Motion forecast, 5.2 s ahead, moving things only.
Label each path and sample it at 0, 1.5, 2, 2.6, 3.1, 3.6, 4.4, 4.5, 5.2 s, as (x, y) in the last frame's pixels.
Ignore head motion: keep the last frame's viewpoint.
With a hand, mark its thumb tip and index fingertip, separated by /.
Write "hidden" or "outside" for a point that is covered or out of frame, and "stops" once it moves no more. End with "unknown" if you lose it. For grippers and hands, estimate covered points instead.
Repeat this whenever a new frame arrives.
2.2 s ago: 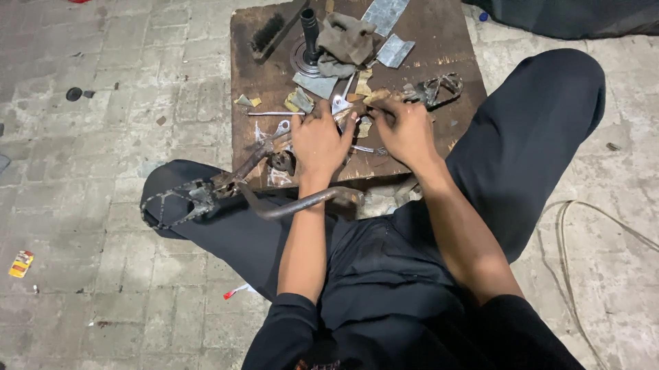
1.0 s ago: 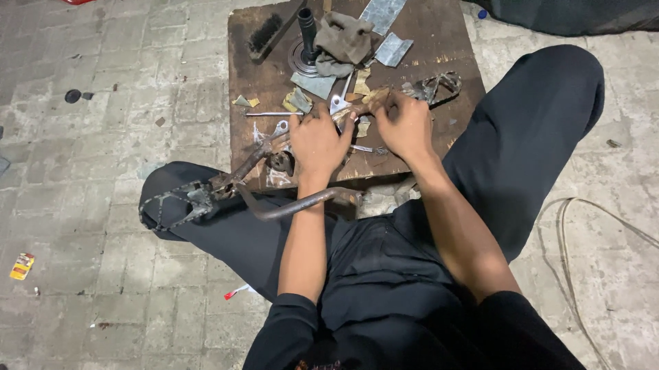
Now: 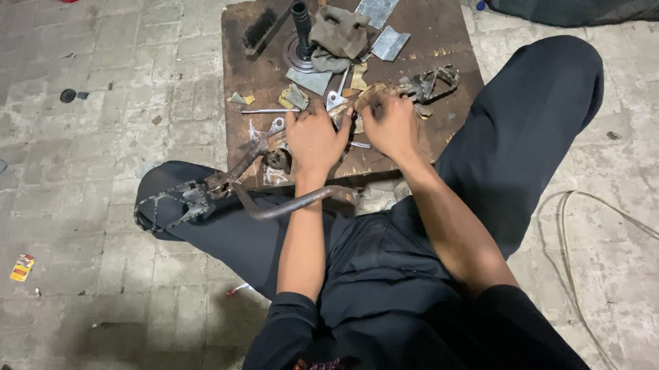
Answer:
right hand: (367, 108)/(369, 108) (378, 114)/(379, 113) (376, 102)/(382, 104) (379, 103)/(382, 109) stops

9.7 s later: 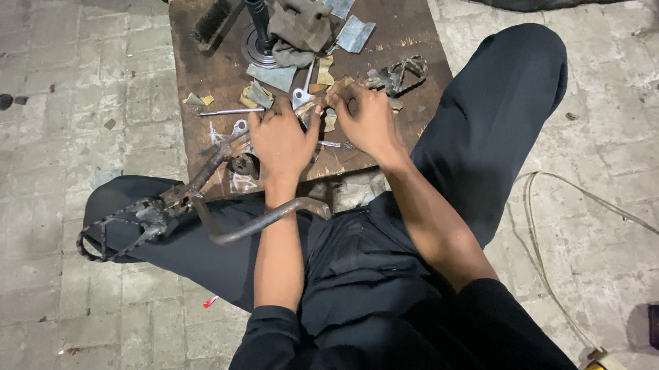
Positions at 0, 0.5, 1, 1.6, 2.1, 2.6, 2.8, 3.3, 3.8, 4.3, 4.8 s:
left hand: (320, 107)/(290, 114) (318, 107)/(288, 114) (317, 106)/(289, 115) (317, 106)/(287, 114) (318, 105)/(288, 113) (318, 106)/(287, 113) (317, 105)/(287, 113) (318, 106)/(287, 111) (317, 105)/(286, 112) (311, 105)/(287, 111) (305, 106)/(288, 110)
right hand: (337, 101)/(345, 109) (336, 100)/(344, 108) (338, 101)/(343, 107) (339, 100)/(345, 108) (341, 100)/(344, 102) (334, 103)/(334, 104) (342, 99)/(342, 100) (335, 102)/(337, 103) (337, 101)/(339, 101) (339, 101)/(342, 100) (333, 105)/(333, 104)

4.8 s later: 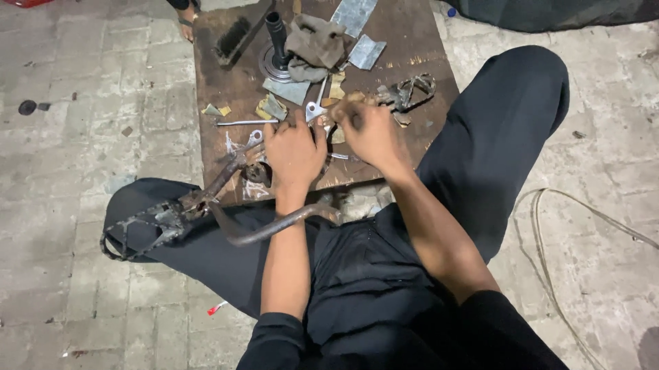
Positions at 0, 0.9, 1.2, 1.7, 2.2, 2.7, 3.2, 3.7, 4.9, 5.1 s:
small brown piece of sandpaper: (349, 104) (360, 100) (356, 101) (353, 103) (392, 85) (399, 87) (393, 95) (353, 101) stops
left hand: (318, 120)/(302, 123) (334, 131)/(301, 117) stops
right hand: (346, 120)/(345, 119) (360, 110)/(362, 112) (355, 113)/(360, 115) (360, 114)/(366, 116) (392, 89)/(394, 99) (401, 96)/(403, 94) (396, 101)/(395, 86) (365, 115)/(357, 107) (367, 141)/(356, 115) (366, 136)/(355, 113)

